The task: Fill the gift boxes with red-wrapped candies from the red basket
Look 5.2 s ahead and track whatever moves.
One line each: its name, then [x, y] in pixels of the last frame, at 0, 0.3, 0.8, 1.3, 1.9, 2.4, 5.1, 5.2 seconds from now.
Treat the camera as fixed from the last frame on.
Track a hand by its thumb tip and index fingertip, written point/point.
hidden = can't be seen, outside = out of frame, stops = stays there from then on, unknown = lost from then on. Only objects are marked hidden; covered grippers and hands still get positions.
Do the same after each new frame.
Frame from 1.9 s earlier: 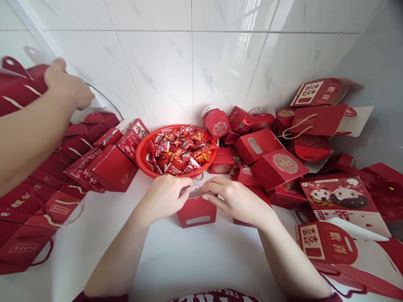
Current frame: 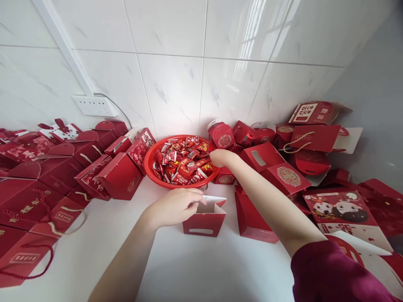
small red gift box with window: [205, 218] [205, 218] [202, 219] [204, 217] [205, 216] [205, 216] [210, 214] [209, 210]
red and gold candy packet: hidden hidden hidden hidden [199, 139] [203, 176] hidden hidden
left hand: [195, 202]/[208, 209] [197, 203]/[207, 211] [199, 202]/[209, 213] [201, 200]/[211, 212] [199, 178]/[200, 180] [207, 187]/[204, 180] [196, 197]/[200, 205] [194, 195]/[200, 201]
right hand: [209, 165]/[210, 163] [207, 151]/[194, 149] [189, 143]/[190, 139] [189, 152]/[194, 150] [205, 138]/[201, 136] [211, 184]/[205, 178] unknown

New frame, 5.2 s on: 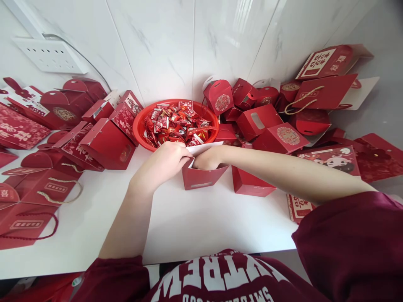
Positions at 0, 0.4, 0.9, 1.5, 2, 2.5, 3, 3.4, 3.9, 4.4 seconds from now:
left hand: [187, 158]/[194, 165] [185, 161]/[192, 170] [185, 161]/[191, 169] [183, 157]/[191, 161] [161, 138]/[163, 141] [166, 130]/[168, 119] [129, 50]/[82, 13] [197, 130]/[195, 131] [158, 109]/[155, 101] [177, 145]/[180, 141]
right hand: [200, 175]/[199, 175] [204, 184]/[204, 181] [194, 171]/[205, 170] [236, 159]/[219, 160] [245, 147]/[230, 149] [251, 132]/[239, 133] [248, 133]/[236, 135] [242, 134]/[231, 135] [236, 137]/[226, 139] [242, 138]/[231, 139]

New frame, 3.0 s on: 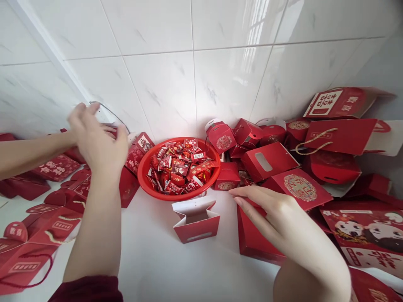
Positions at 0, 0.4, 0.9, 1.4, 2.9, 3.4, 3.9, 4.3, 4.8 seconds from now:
red and white wrapped candy: hidden hidden hidden hidden hidden hidden [179, 166] [193, 207] [191, 208]
left hand: [133, 123]/[105, 104] [199, 173]/[198, 173] [160, 157]/[160, 149] [179, 187]/[182, 182] [175, 185]/[174, 178] [193, 179]/[189, 172] [182, 172]/[179, 174] [197, 214]/[192, 201] [195, 230]/[194, 222]
right hand: [241, 200]/[230, 197] [235, 198]/[225, 195] [230, 200]/[221, 198] [235, 204]/[225, 200] unknown

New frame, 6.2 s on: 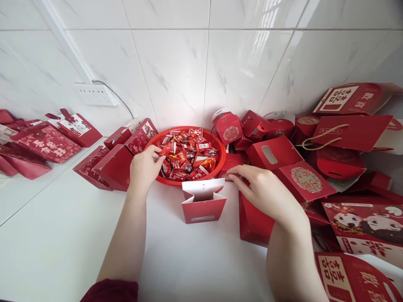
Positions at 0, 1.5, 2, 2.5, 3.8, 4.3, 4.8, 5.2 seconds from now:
small red gift box with window: [204, 204] [204, 204] [204, 204] [204, 204] [206, 206] [203, 206] [206, 212] [211, 217]
red patterned wrapped candy: [167, 149] [203, 170] [209, 168] [209, 168] [222, 200] hidden hidden hidden
left hand: [165, 159]/[163, 155] [197, 165]/[191, 161] [200, 167]/[207, 171] [207, 178]/[209, 181] [207, 216]/[222, 193] [202, 199]/[204, 165] [201, 196]/[191, 205] [201, 199]/[214, 199]
right hand: [236, 176]/[229, 179] [209, 179]/[207, 166] [217, 185]/[206, 186] [215, 181]/[219, 174] [244, 198]/[241, 202] [218, 196]/[212, 180] [223, 191]/[215, 194] [223, 196]/[219, 205]

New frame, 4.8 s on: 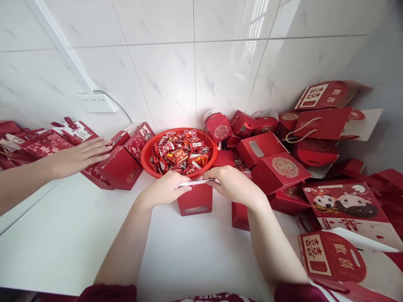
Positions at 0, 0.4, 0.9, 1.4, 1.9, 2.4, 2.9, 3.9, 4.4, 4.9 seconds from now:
small red gift box with window: [195, 198] [199, 200] [198, 202] [156, 209] [108, 177] [133, 146] [144, 133] stops
red gift box with window: [243, 214] [243, 214] [243, 214] [243, 214] [243, 214] [243, 214] [243, 214] [243, 214] [243, 214] [212, 209]
left hand: [192, 186]/[183, 194] [191, 188]/[203, 188] [193, 189]/[195, 189] [145, 199]/[147, 198] [97, 173]/[94, 174] [130, 142]/[127, 142] [144, 133]/[141, 131] [242, 203]/[234, 209] [232, 190]/[222, 198] [214, 200]/[203, 199]
right hand: [211, 181]/[204, 184] [209, 183]/[207, 193] [210, 186]/[214, 197] [214, 188]/[209, 190] [218, 185]/[213, 185] [219, 179]/[214, 179] [229, 174]/[223, 171] [286, 157]/[278, 153] [263, 164]/[255, 161] [258, 165]/[252, 163]

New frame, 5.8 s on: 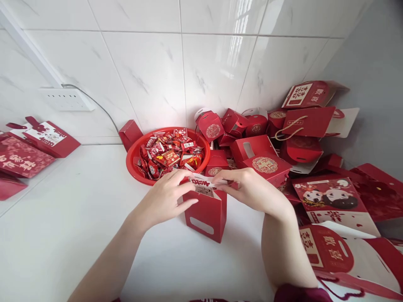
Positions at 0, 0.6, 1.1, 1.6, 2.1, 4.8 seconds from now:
red gift box with window: [207, 213] [202, 207] [195, 209] [190, 214] [190, 214] [194, 197]
white and red printed card: [201, 184] [206, 169] [217, 163] [195, 182] [205, 174] [312, 155]
large red floral gift box: [377, 190] [377, 190] [377, 190] [377, 190] [377, 190] outside
left hand: [194, 199]/[194, 196] [189, 204]/[184, 208] [186, 192]/[189, 184] [176, 174]/[173, 159] [167, 170]/[175, 158] [184, 184]/[181, 182]
right hand: [223, 183]/[212, 188] [227, 163]/[225, 166] [237, 158]/[235, 158] [208, 190]/[206, 180] [211, 166]/[214, 179] outside

